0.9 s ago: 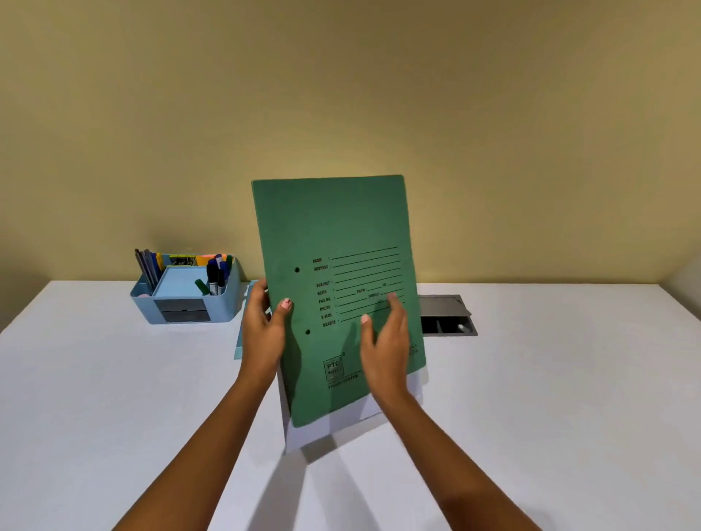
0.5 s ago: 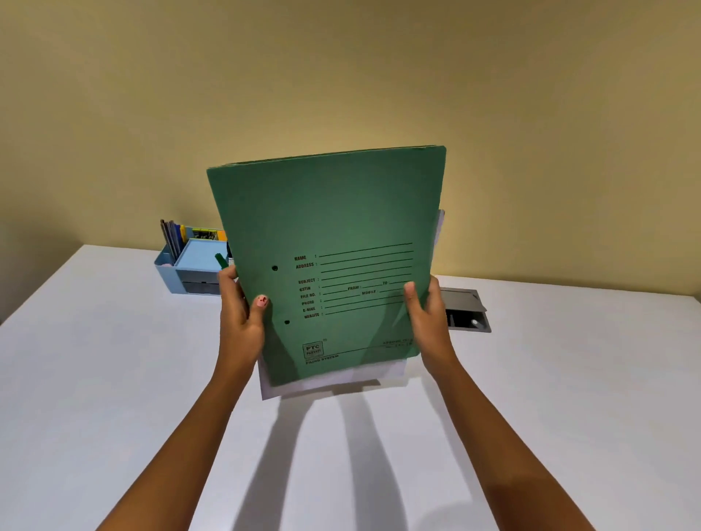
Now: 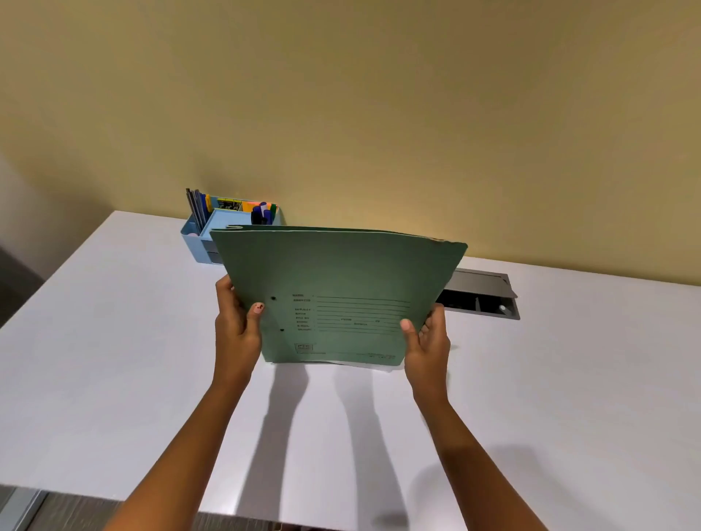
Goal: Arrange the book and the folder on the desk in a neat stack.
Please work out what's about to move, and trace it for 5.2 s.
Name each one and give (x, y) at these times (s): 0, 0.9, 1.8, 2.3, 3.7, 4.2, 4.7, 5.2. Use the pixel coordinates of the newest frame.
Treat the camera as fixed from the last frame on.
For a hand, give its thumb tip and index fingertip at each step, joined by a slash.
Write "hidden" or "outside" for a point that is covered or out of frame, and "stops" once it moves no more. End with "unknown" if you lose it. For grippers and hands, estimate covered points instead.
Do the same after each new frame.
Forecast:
green folder with papers: (337, 300) (336, 317) (337, 325) (365, 316) (604, 347) (578, 329) (589, 322) (582, 327)
left hand: (259, 301)/(249, 273) (256, 299)/(260, 284) (261, 351)/(269, 335) (281, 343)/(289, 333) (560, 369)/(560, 353) (543, 349)/(540, 329) (566, 361)/(537, 315) (570, 427)/(540, 363)
right hand: (404, 320)/(414, 298) (404, 327)/(409, 314) (402, 360)/(399, 347) (419, 365)/(417, 363) (687, 396)/(687, 372) (654, 361)/(645, 340) (676, 363)/(692, 366) (637, 395)/(657, 394)

